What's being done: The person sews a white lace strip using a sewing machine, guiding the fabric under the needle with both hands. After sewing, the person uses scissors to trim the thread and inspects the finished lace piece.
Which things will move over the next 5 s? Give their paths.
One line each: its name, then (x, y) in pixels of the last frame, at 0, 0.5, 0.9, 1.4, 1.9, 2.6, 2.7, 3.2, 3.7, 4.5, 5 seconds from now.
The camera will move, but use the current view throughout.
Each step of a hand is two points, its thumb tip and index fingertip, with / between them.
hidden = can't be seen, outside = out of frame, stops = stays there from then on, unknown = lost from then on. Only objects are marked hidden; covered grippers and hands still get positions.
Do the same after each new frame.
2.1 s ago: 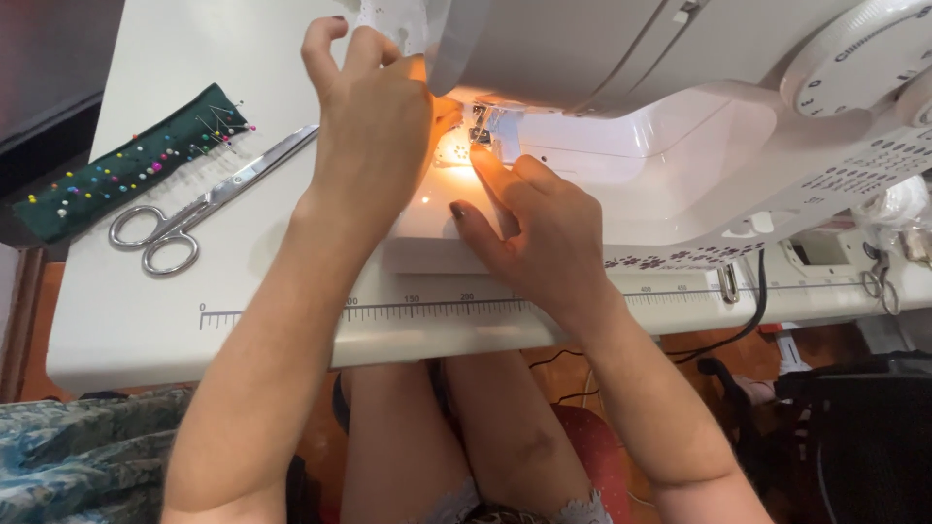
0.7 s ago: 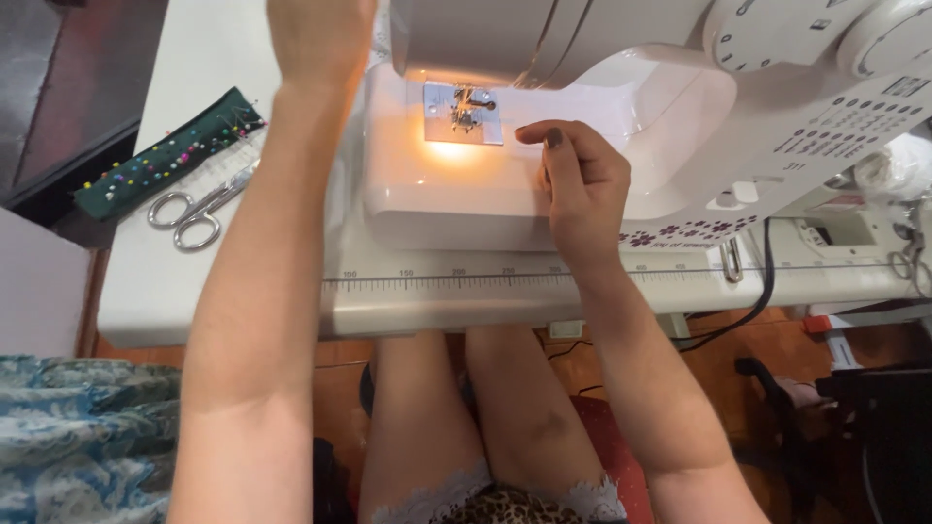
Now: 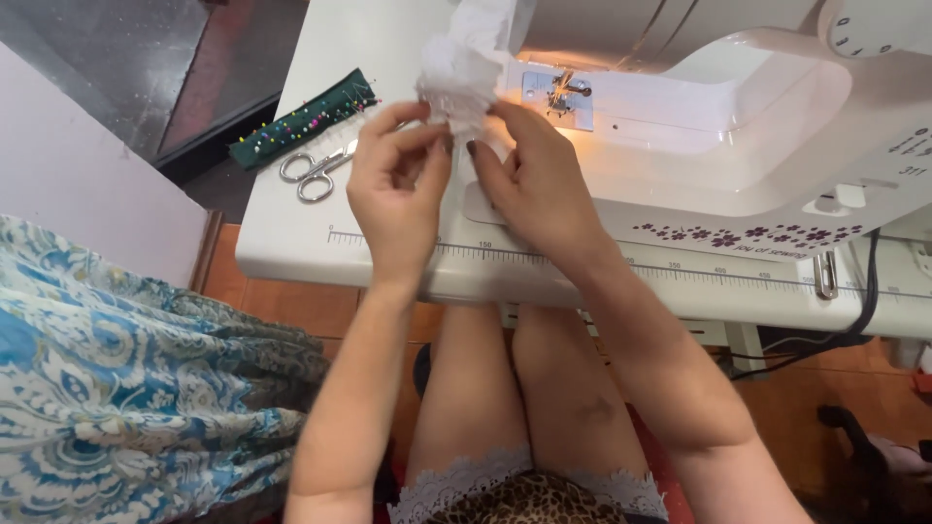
white eyelet lace strip: (463, 70) (457, 112) (462, 212) (479, 177) (464, 151) (470, 69) (472, 85) (454, 104) (425, 108) (415, 147) (409, 145)
small metal thread snips: (826, 274) (826, 274) (826, 274) (826, 274) (826, 274) (826, 274) (826, 274) (839, 279) (821, 282) (559, 244) (512, 219)
left hand: (442, 139)/(431, 131) (517, 173)/(504, 154) (540, 228)/(510, 183) (411, 183)/(374, 95) (388, 72)/(348, 6) (486, 157)/(502, 125) (490, 158)/(498, 150) (473, 186)/(477, 169) (483, 186)/(465, 183) (501, 213)/(501, 214) (495, 207)/(495, 209)
right hand: (482, 148)/(486, 115) (516, 184)/(513, 195) (576, 205)/(554, 199) (629, 173)/(628, 184) (619, 169)/(588, 167) (514, 159)/(505, 161) (533, 173)/(520, 157) (836, 273)/(847, 263) (809, 269)/(824, 261) (582, 245)/(543, 248) (523, 214)/(520, 254)

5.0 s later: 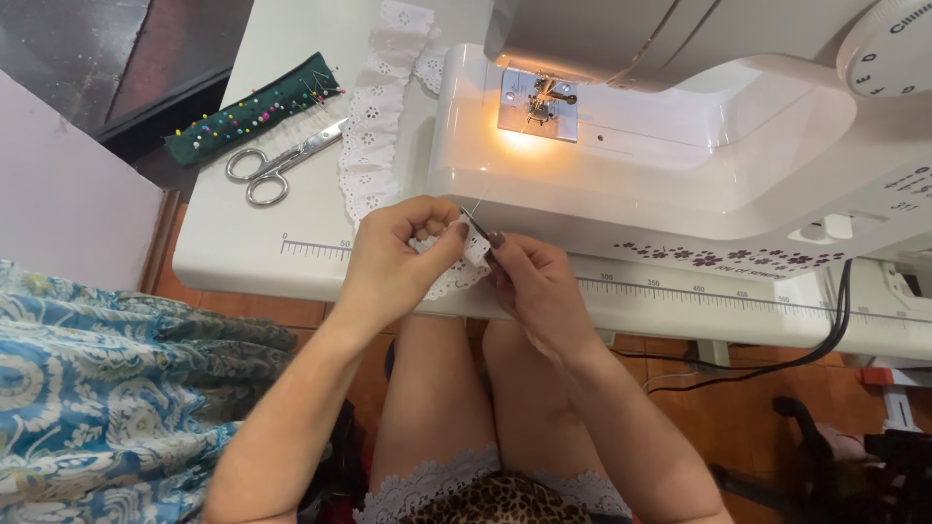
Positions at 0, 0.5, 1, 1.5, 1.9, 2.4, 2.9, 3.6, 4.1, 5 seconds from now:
white eyelet lace strip: (370, 153) (375, 157) (370, 191) (369, 181) (380, 215) (604, 299) (604, 297) (637, 357) (671, 302) (744, 373)
small metal thread snips: (485, 237) (540, 275) (530, 276) (520, 247) (538, 273) (581, 303) (628, 336) hidden hidden hidden
left hand: (466, 226)/(466, 227) (471, 248)/(475, 236) (471, 256)/(479, 244) (457, 262)/(472, 251) (502, 306)/(509, 248) (566, 294)/(537, 274) (553, 313)/(522, 291) (631, 368)/(613, 339) (536, 300)/(511, 291) (729, 446)/(732, 268)
right hand: (497, 232)/(492, 276) (563, 279)/(547, 263) (557, 265)/(532, 274) (526, 251)/(518, 257) (568, 270)/(553, 244) (739, 286)/(728, 277) (848, 294)/(837, 288) (699, 340)/(678, 330) (915, 301)/(902, 289) (879, 300)/(865, 283)

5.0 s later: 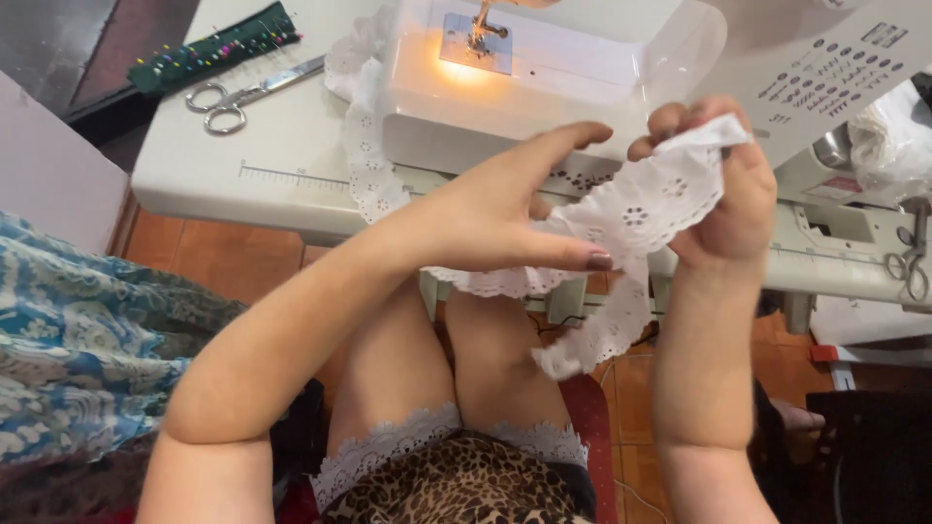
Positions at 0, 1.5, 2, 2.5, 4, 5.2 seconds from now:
white eyelet lace strip: (619, 218) (514, 226) (503, 243) (534, 276) (528, 264) (475, 270)
left hand: (600, 266)/(608, 131) (420, 157)/(344, 165) (435, 176)/(371, 183) (578, 226)/(533, 230) (522, 292)/(487, 253) (408, 271)/(425, 281)
right hand: (716, 145)/(703, 129) (726, 255)/(732, 267) (695, 252)/(683, 221) (581, 268)/(567, 246) (587, 263)/(560, 238) (641, 294)/(610, 247)

